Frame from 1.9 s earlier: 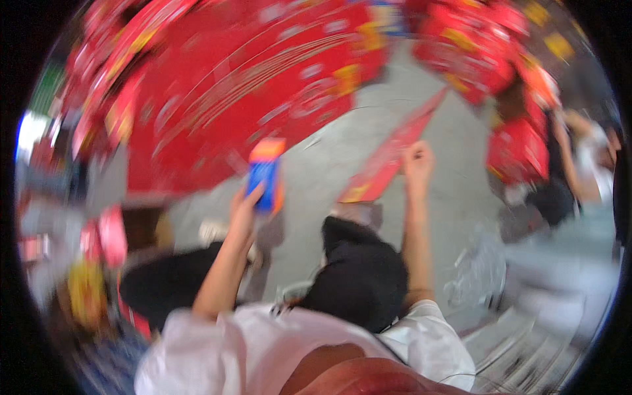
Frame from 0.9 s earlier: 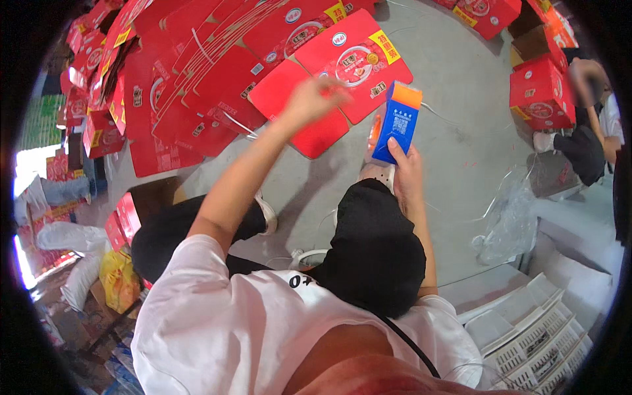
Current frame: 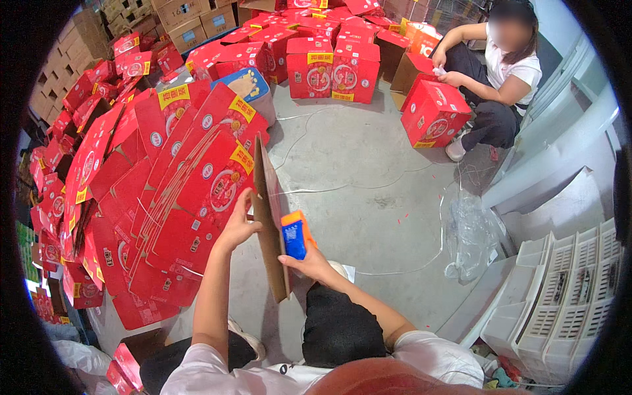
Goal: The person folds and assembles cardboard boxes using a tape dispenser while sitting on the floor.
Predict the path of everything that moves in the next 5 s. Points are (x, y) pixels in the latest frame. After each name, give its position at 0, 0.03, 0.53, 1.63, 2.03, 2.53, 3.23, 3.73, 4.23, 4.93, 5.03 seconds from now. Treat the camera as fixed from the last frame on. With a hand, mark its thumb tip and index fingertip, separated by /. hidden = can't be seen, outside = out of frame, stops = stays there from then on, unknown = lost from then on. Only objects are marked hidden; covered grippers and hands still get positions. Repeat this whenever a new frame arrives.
red cardboard box: (271, 217) (267, 218) (285, 211) (261, 242) (272, 237) (270, 246) (255, 244) stops
orange and blue tape dispenser: (295, 237) (300, 236) (336, 197) (274, 213) (300, 161) (275, 228) (278, 233) (305, 217) (311, 213) (312, 206) (312, 205)
left hand: (258, 224)/(247, 190) (254, 223)/(241, 183) (234, 215)/(227, 190) (242, 278)/(240, 269) (250, 242)/(216, 223) (244, 232)/(220, 222) (248, 231)/(259, 232) (276, 235)/(282, 227) (285, 225)/(289, 217) (292, 226)/(287, 211) (293, 223)/(287, 207)
right hand: (281, 260)/(297, 240) (284, 259)/(298, 240) (314, 222)/(338, 209) (282, 248)/(280, 226) (297, 151)/(298, 153) (282, 235)/(286, 236) (287, 238)/(289, 236) (323, 203)/(304, 211) (340, 186)/(318, 205) (331, 193)/(328, 204) (329, 192)/(325, 199)

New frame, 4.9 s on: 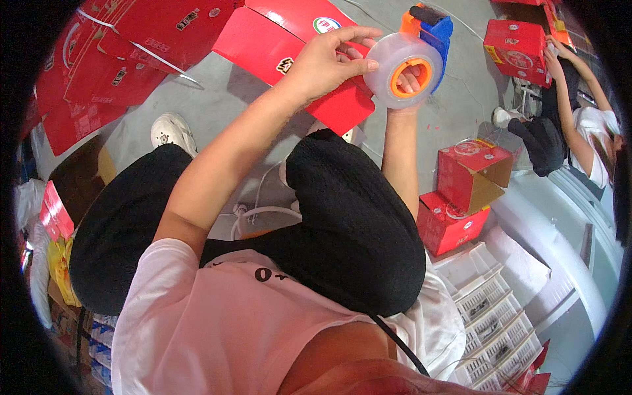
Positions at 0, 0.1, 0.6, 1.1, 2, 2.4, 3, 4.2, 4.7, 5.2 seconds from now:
orange and blue tape dispenser: (410, 61) (409, 58) (396, 44) (403, 54) (386, 64) (392, 62) (388, 71) (379, 91) (376, 88) (382, 92)
left hand: (376, 64)/(379, 41) (378, 61)/(381, 36) (388, 66)/(368, 23) (370, 47)/(368, 29) (346, 74)/(362, 28) (346, 55)/(355, 19) (368, 56)/(372, 25) (357, 68)/(365, 40) (359, 61)/(362, 41) (362, 65)/(362, 51)
right hand: (431, 64)/(423, 72) (428, 60)/(422, 64) (414, 48)/(401, 31) (422, 57)/(416, 60) (365, 100)/(392, 48) (365, 92)/(388, 54) (354, 96)/(391, 63) (365, 107)/(409, 90) (364, 106)/(407, 90) (368, 106)/(411, 93)

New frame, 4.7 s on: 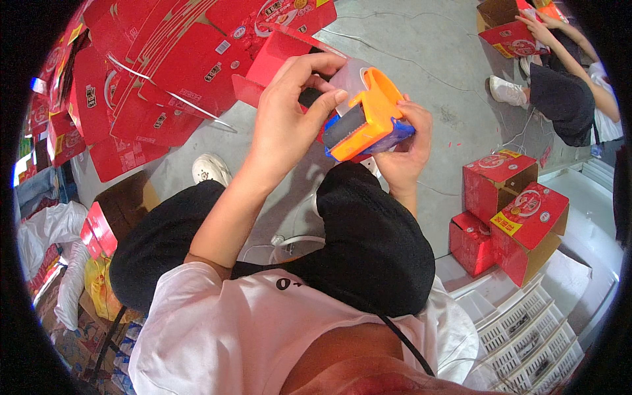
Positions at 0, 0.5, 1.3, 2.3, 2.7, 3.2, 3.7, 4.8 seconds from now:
orange and blue tape dispenser: (365, 113) (370, 115) (367, 118) (361, 120) (354, 117) (345, 119) (388, 111) (375, 119)
left hand: (341, 92)/(340, 75) (342, 96)/(340, 84) (338, 88)/(330, 83) (330, 93)/(328, 85) (316, 90)/(316, 83) (311, 95)/(307, 92) (333, 73)/(328, 71) (354, 97)/(359, 67)
right hand: (364, 131)/(396, 108) (369, 130)/(400, 111) (366, 136)/(397, 111) (365, 131)/(392, 112) (358, 133)/(386, 110) (351, 131)/(378, 110) (372, 132)/(413, 110) (371, 131)/(403, 115)

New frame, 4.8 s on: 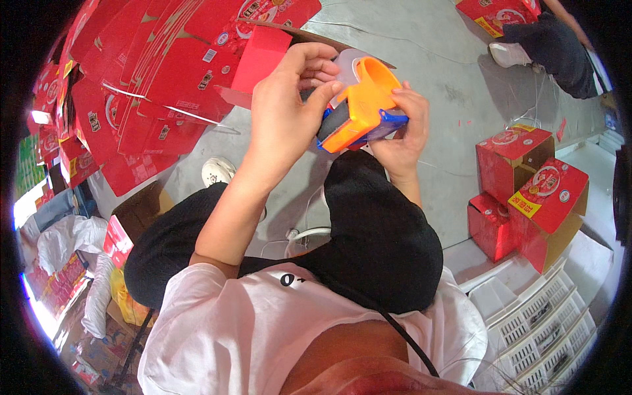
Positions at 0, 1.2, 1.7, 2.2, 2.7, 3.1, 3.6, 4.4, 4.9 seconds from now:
red cardboard box: (281, 64) (281, 64) (281, 64) (281, 64) (281, 64) (281, 64) (281, 64) (281, 64) (305, 84)
orange and blue tape dispenser: (360, 103) (263, 95) (263, 97) (334, 121) (336, 109) (364, 99) (365, 105) (403, 94) (396, 95)
left hand: (332, 84)/(332, 52) (218, 85)/(216, 70) (210, 70)/(216, 53) (304, 101)/(288, 70) (310, 84)/(295, 54) (289, 74)/(292, 43) (336, 83)/(335, 66) (271, 86)/(270, 89) (271, 92)/(270, 99)
right hand: (363, 117)/(390, 95) (281, 117)/(280, 111) (295, 116)/(295, 106) (342, 133)/(366, 108) (345, 128)/(371, 100) (357, 121)/(396, 96) (356, 122)/(396, 98) (376, 121)/(411, 92) (375, 122)/(403, 95)

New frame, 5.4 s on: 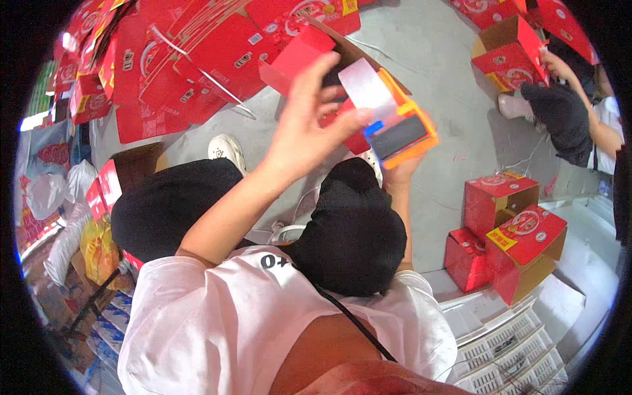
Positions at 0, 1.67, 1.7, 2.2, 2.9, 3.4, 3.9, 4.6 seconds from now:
orange and blue tape dispenser: (387, 114) (243, 214) (243, 215) (255, 223) (256, 212) (259, 202) (264, 200) (268, 190)
left hand: (361, 117)/(337, 64) (176, 218)/(145, 168) (178, 219)/(147, 171) (190, 234)/(168, 174) (183, 210)/(169, 171) (173, 181)/(174, 152) (186, 184)/(180, 157) (188, 194)/(194, 178)
right hand: (374, 125)/(406, 109) (279, 204)/(257, 195) (280, 205)/(263, 199) (284, 217)/(277, 212) (294, 209)/(269, 203) (308, 208)/(271, 199) (315, 210)/(275, 198) (312, 199)/(279, 182)

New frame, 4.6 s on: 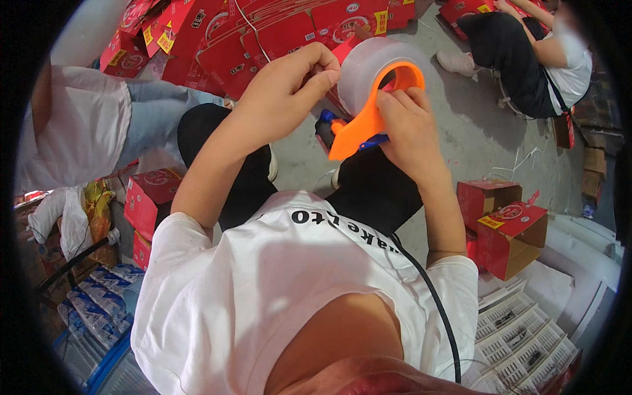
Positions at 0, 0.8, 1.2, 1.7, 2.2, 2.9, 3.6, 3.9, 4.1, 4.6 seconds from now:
red cardboard box: (344, 54) (344, 54) (344, 54) (344, 54) (344, 54) (344, 54) (444, 133) (361, 128) (307, 138) (249, 114)
orange and blue tape dispenser: (373, 97) (417, 128) (413, 164) (388, 180) (384, 167) (408, 168) (431, 212) (461, 218) (415, 183) (327, 141)
left hand: (338, 77)/(335, 75) (376, 94)/(375, 74) (387, 152)/(403, 131) (376, 167)/(395, 128) (369, 157)/(384, 136) outside (399, 102)/(407, 96) (310, 143)/(322, 130) (253, 174)/(263, 161) (237, 144)/(237, 129)
right hand: (381, 122)/(375, 98) (403, 158)/(432, 129) (396, 181)/(426, 166) (379, 187)/(397, 179) (379, 191)/(389, 177) (385, 191)/(418, 177) (404, 221)/(438, 207) (409, 220)/(448, 209) (380, 194)/(423, 174) (318, 173)/(338, 146)

